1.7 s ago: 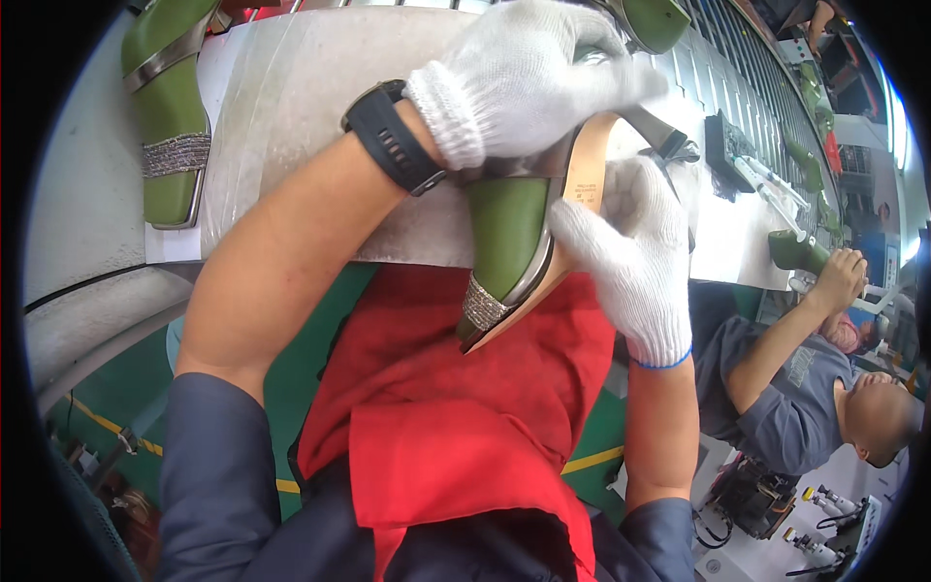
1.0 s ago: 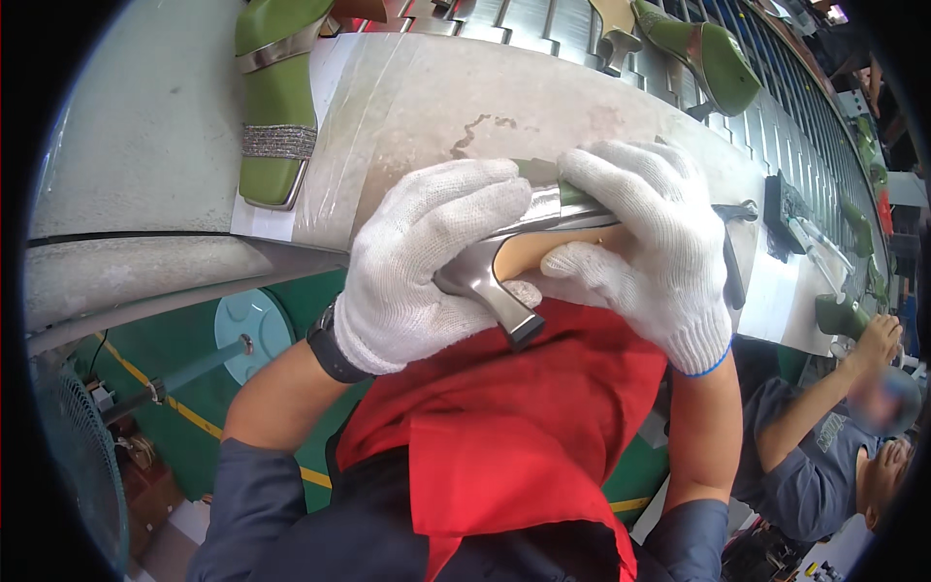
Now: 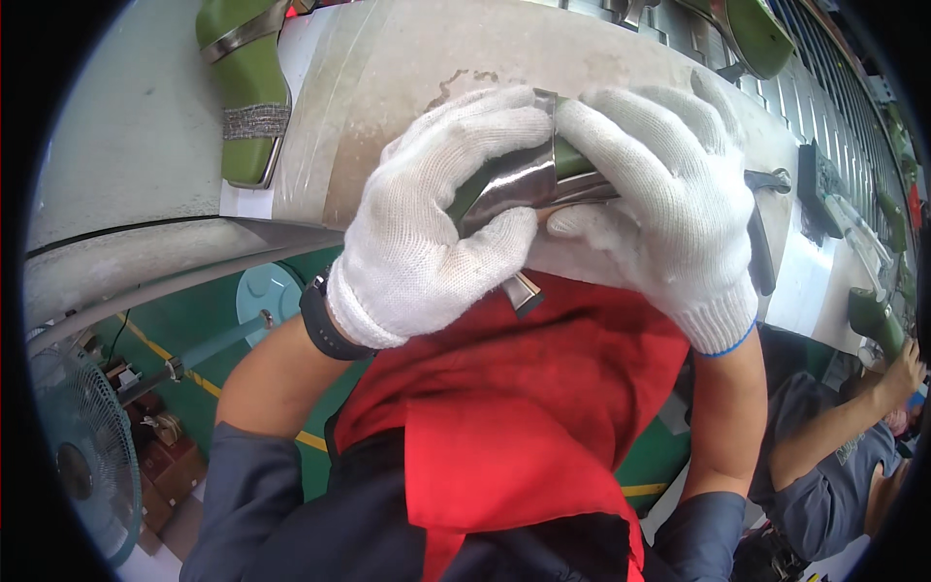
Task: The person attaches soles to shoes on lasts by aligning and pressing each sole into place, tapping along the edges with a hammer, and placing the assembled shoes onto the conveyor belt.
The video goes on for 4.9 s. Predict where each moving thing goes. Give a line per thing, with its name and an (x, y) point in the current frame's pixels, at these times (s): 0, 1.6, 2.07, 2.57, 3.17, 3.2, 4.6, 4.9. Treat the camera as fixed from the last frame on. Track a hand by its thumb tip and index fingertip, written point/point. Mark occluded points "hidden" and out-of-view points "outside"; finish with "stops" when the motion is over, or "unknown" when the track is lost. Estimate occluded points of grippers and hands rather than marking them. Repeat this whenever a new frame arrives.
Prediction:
green lasted sandal with silver heel attached: (541, 172) (593, 150) (621, 159) (628, 150) (623, 151) (620, 152) (558, 147) (560, 179)
cobbler's hammer: (758, 214) (727, 190) (799, 210) (780, 218) (802, 128) (805, 136) (545, 326) (741, 280)
left hand: (502, 206)/(539, 117) (608, 182)/(638, 67) (598, 194)/(670, 92) (605, 198)/(679, 92) (595, 198)/(677, 88) (594, 196)/(675, 88) (563, 133)/(596, 85) (578, 228)/(608, 77)
right hand: (568, 216)/(575, 109) (743, 209)/(761, 174) (762, 195)/(760, 158) (726, 210)/(732, 162) (770, 111)/(747, 91) (763, 118)/(743, 92) (493, 291)/(512, 231) (710, 271)/(713, 217)

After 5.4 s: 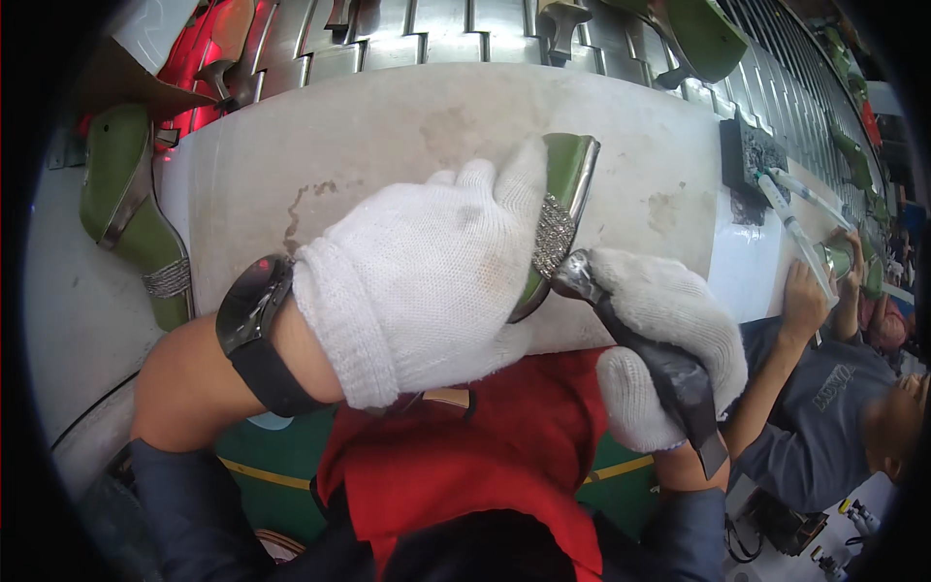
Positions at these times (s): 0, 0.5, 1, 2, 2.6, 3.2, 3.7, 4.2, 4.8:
green lasted sandal with silver heel attached: (509, 262) (516, 289) (562, 252) hidden outside (338, 384) (337, 345) (326, 343) (343, 293)
cobbler's hammer: (658, 356) (720, 300) (641, 343) (742, 312) (797, 339) (587, 338) (640, 315) (614, 422) (662, 388)
left hand: (518, 298)/(532, 142) (530, 312)/(528, 142) (542, 331)/(532, 146) unknown
right hand: (616, 360)/(635, 293) (744, 332)/(727, 270) (646, 335)/(661, 275) (778, 545)/(836, 461) unknown

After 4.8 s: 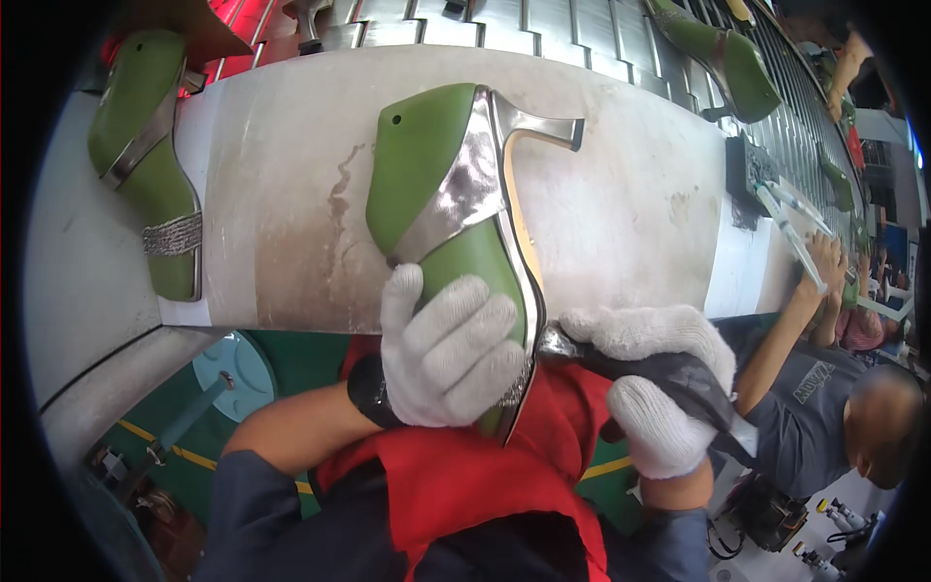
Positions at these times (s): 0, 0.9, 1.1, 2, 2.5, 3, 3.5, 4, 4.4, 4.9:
green lasted sandal with silver heel attached: (465, 240) (466, 237) (460, 234) (442, 246) (392, 219) (562, 149) (655, 10) stops
cobbler's hammer: (662, 374) (650, 220) (652, 159) (717, 343) (589, 205) (612, 198) (635, 191) stops
tan sole with silver heel: (458, 7) (458, 7) (458, 7) (458, 7) (458, 7) (458, 7) (458, 7) outside (614, 49) (610, 45)
left hand: (510, 337)/(513, 346) (529, 358)/(529, 366) (528, 356)/(525, 361) (511, 334)/(489, 319) (428, 342)/(340, 267) (407, 223)/(389, 148) (443, 210)/(430, 127) outside outside outside
right hand: (616, 386)/(618, 330) (582, 206)/(569, 168) (564, 158)/(548, 137) (704, 381)/(698, 308) (622, 245)/(619, 204) (701, 237)/(632, 152) (656, 49)/(686, 40) (598, 127)/(635, 61) (551, 96)/(560, 72) (546, 130)/(558, 90)

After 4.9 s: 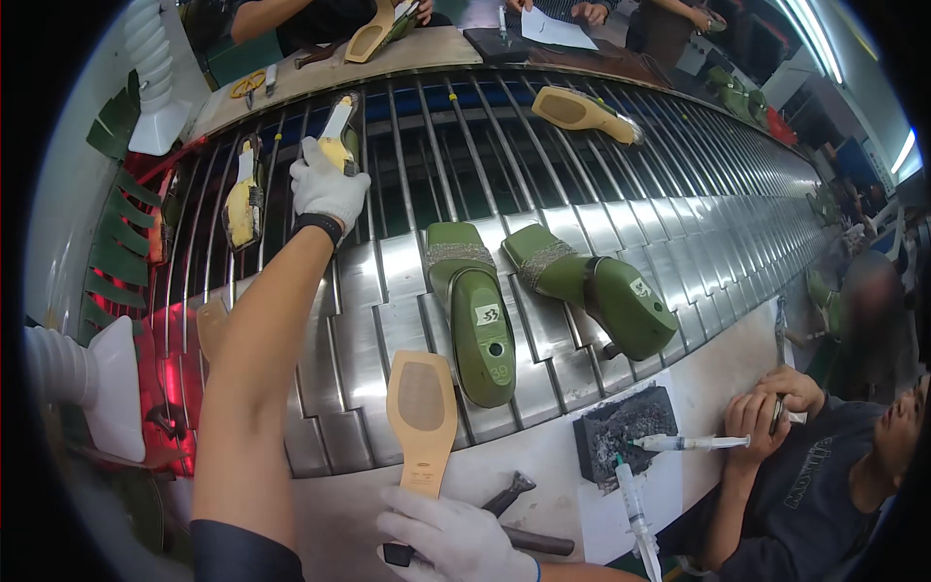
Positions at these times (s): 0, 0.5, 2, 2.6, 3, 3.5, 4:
tan sole with silver heel: (422, 444) (409, 481) (367, 511) (376, 527) (383, 533) stops
green lasted sandal with yellow glued underside: (339, 138) (226, 373) (274, 576) outside outside stops
left hand: (358, 177)/(302, 142) (257, 431)/(164, 377) (274, 572)/(227, 565) (274, 578)/(226, 568) outside outside outside
right hand: (390, 552)/(385, 529) (380, 526)/(383, 492) (347, 541)/(371, 535) (379, 567)/(390, 545) outside outside outside

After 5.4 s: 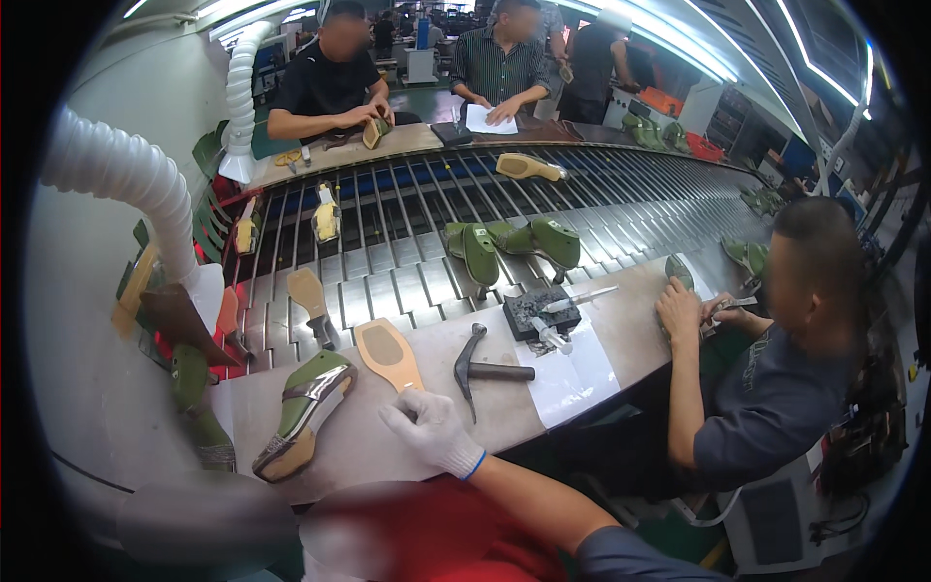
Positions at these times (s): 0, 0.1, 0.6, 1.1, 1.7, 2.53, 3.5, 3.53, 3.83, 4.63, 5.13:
tan sole with silver heel: (396, 367) (393, 368) (392, 368) (389, 369) (442, 450) (369, 464) (350, 472) (349, 472) (344, 480) (333, 524) (341, 405)
green lasted sandal with yellow glued underside: (305, 415) (305, 415) (305, 415) (305, 415) (233, 418) (303, 441) (308, 449) (307, 449) (306, 456) (268, 485) (308, 420)
left hand: (360, 559)/(353, 534) outside outside (277, 486)/(236, 451) (209, 410)/(181, 380) (249, 417)/(291, 379) (292, 471)/(294, 391) (286, 467)/(295, 391) (226, 428)/(304, 399) (276, 482)/(260, 466) (208, 336)/(271, 318)
right hand: (381, 406)/(397, 414) (382, 407)/(397, 415) (379, 399)/(396, 407) (380, 406)/(398, 415) (489, 487)/(473, 470) (353, 480)/(337, 475) (354, 483)/(341, 488) (356, 483)/(342, 488) (354, 491)/(343, 497) (327, 543)/(329, 533) (320, 392)/(314, 403)

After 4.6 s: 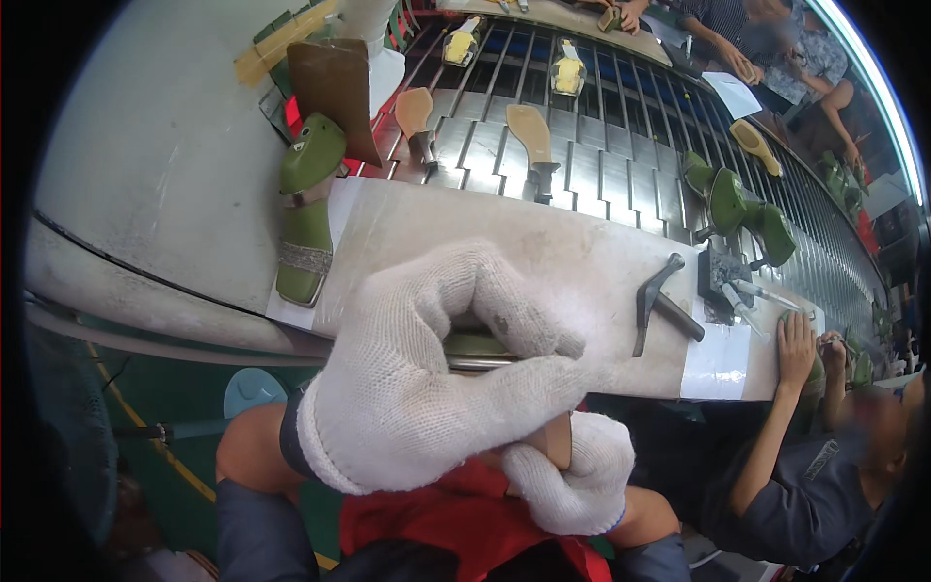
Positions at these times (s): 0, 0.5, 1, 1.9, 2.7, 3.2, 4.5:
tan sole with silver heel: (545, 439) (602, 287) (609, 275) (446, 363) (376, 350) (449, 340) (501, 332)
green lasted sandal with yellow glued underside: (487, 364) (538, 280) (549, 288) (467, 317) (418, 315) (477, 284) (472, 303)
left hand: (551, 379)/(528, 342) (491, 106)/(591, 139) (555, 140)/(597, 139) (339, 251)/(430, 251) (361, 290)/(350, 254) (427, 337)/(422, 291) (519, 250)/(525, 214)
right hand: (494, 452)/(500, 437) (628, 266)/(579, 267) (636, 253)/(599, 243) (492, 401)/(493, 380) (423, 376)/(439, 367) (499, 343)/(497, 322) (573, 310)/(565, 257)

